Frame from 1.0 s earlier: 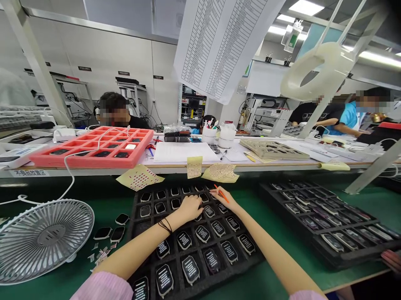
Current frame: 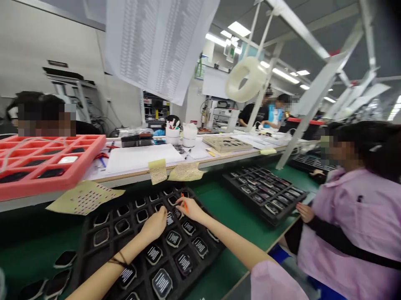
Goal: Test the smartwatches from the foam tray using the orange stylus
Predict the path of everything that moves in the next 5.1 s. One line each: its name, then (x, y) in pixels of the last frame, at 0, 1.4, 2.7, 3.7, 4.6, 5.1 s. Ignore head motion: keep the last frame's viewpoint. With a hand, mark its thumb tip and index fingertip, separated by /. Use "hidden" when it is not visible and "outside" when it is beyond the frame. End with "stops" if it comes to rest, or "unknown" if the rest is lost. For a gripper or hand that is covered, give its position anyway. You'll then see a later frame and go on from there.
orange stylus: (185, 204) (169, 202) (166, 210) (166, 209) (164, 213) (164, 213)
smartwatch with silver case: (169, 219) (135, 217) (132, 221) (133, 222) (131, 224) (130, 225)
smartwatch with silver case: (179, 213) (155, 207) (150, 213) (151, 214) (149, 217) (148, 219)
left hand: (166, 212)/(168, 216) (134, 212)/(135, 209) (133, 219)/(136, 213) (131, 218)/(136, 214) stops
right hand: (177, 207)/(175, 204) (157, 199)/(154, 199) (153, 211)/(152, 206) (155, 210)/(153, 207) (151, 217)/(151, 209) (152, 214)/(150, 211)

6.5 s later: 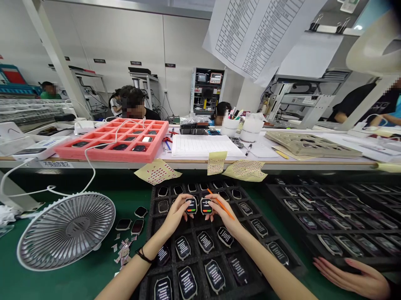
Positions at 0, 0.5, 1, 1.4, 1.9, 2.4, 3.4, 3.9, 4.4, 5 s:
left hand: (190, 201)/(192, 198) (195, 207)/(192, 197) (192, 202)/(191, 197) (193, 204)/(192, 197) (194, 204)/(193, 201) (193, 201)/(194, 203) (192, 201)/(191, 202) (196, 209)/(192, 198) (190, 201)/(190, 193) (193, 203)/(190, 197)
right hand: (209, 202)/(207, 199) (206, 207)/(205, 199) (206, 208)/(205, 199) (206, 206)/(206, 199) (207, 203)/(207, 200) (208, 203)/(208, 202) (205, 208)/(203, 200) (209, 201)/(207, 200) (205, 208)/(205, 200) (209, 200)/(210, 202)

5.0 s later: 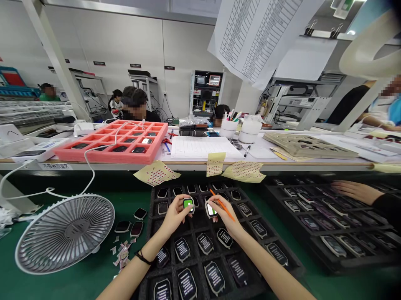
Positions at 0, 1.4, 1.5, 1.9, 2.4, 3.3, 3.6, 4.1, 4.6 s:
orange stylus: (222, 206) (221, 207) (221, 206) (221, 205) (221, 206) (221, 207) (218, 207) (214, 212) (219, 216)
smartwatch with silver case: (188, 206) (189, 205) (189, 205) (189, 205) (189, 204) (187, 202) (194, 209) (194, 215) (196, 217)
smartwatch with silver case: (211, 209) (207, 204) (206, 204) (206, 204) (205, 204) (205, 202) (203, 208) (200, 214) (202, 217)
left hand: (193, 205)/(190, 199) (193, 204)/(191, 198) (193, 204)/(190, 198) (193, 204)/(190, 198) (193, 204)/(190, 198) (195, 210)/(188, 195) (198, 216)/(195, 200) (192, 219)/(200, 205) (197, 223)/(203, 206)
right hand: (209, 202)/(210, 203) (205, 211)/(207, 198) (207, 206)/(207, 197) (209, 204)/(207, 197) (209, 205)/(207, 198) (209, 207)/(207, 196) (208, 205)/(203, 199) (200, 215)/(197, 199) (203, 219)/(200, 207)

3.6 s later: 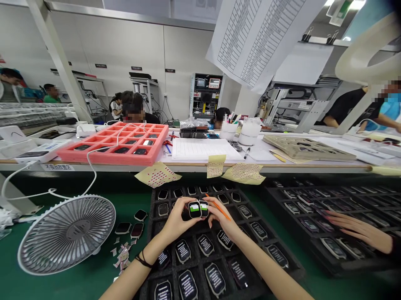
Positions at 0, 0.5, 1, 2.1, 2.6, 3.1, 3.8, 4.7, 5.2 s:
orange stylus: (218, 208) (214, 213) (219, 217) (215, 213) (225, 205) (225, 241) (216, 205) (226, 208) (230, 214)
smartwatch with silver case: (194, 210) (194, 216) (197, 218) (195, 216) (204, 233) (199, 224) (196, 219) (193, 215) (193, 215)
smartwatch with silver case: (204, 209) (201, 215) (203, 218) (201, 217) (210, 234) (205, 225) (205, 218) (201, 215) (201, 214)
left hand: (198, 217)/(195, 202) (193, 220)/(201, 206) (198, 224)/(204, 207) (199, 224)/(202, 207) (201, 240)/(215, 228) (199, 231)/(208, 218) (199, 227)/(203, 207) (201, 225)/(199, 205) (200, 223)/(199, 205)
right hand: (208, 206)/(204, 201) (201, 216)/(198, 200) (204, 220)/(200, 208) (208, 201)/(199, 206) (218, 196)/(212, 206) (218, 247)/(223, 247) (203, 207)/(212, 209) (230, 197)/(215, 206) (233, 199)/(221, 217)

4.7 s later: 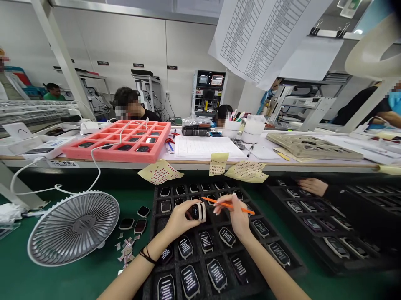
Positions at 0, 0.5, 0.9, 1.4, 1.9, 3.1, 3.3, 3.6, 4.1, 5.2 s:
orange stylus: (228, 206) (232, 211) (231, 213) stops
right hand: (232, 194)/(217, 203) (236, 197)/(223, 214) (232, 199)/(222, 216) (233, 200)/(219, 217) (230, 202)/(218, 218) (229, 202)/(219, 218) (229, 201)/(218, 218) (236, 201)/(224, 218) (234, 200)/(224, 217) (231, 201)/(220, 219)

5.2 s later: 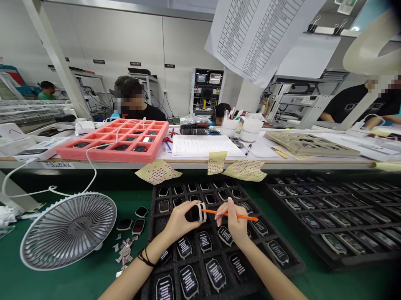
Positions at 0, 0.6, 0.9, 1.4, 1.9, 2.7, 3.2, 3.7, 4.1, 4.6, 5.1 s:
orange stylus: (230, 215) (217, 212) (218, 210) (219, 208) (188, 215) (252, 202) hidden hidden hidden hidden (216, 203)
smartwatch with silver case: (195, 213) (195, 213) (196, 212) (188, 200) (165, 221) (163, 224) stops
smartwatch with silver case: (204, 212) (204, 212) (206, 210) (206, 208) (177, 222) (184, 224) stops
smartwatch with silver case: (246, 208) (246, 208) (246, 208) (246, 208) (246, 208) (246, 208) (246, 208) (244, 206) (242, 205) (209, 205) (204, 206)
smartwatch with dark case: (164, 254) (164, 254) (164, 254) (164, 254) (164, 254) (164, 254) (164, 254) (164, 254) (162, 251) (190, 205) (190, 206)
left hand: (202, 221)/(202, 203) (203, 220)/(201, 204) (204, 220)/(202, 203) (193, 206)/(188, 192) (170, 228)/(168, 214) (184, 223)/(186, 214) (159, 244)/(156, 249) (158, 249)/(164, 249) (158, 237)/(163, 238) (188, 199)/(189, 198) (189, 204)/(190, 199)
right hand: (229, 201)/(218, 218) (200, 214)/(213, 217) (204, 210)/(216, 214) (207, 204)/(216, 210) (175, 218)/(185, 219) (249, 200)/(247, 203) (247, 198)/(243, 202) unknown

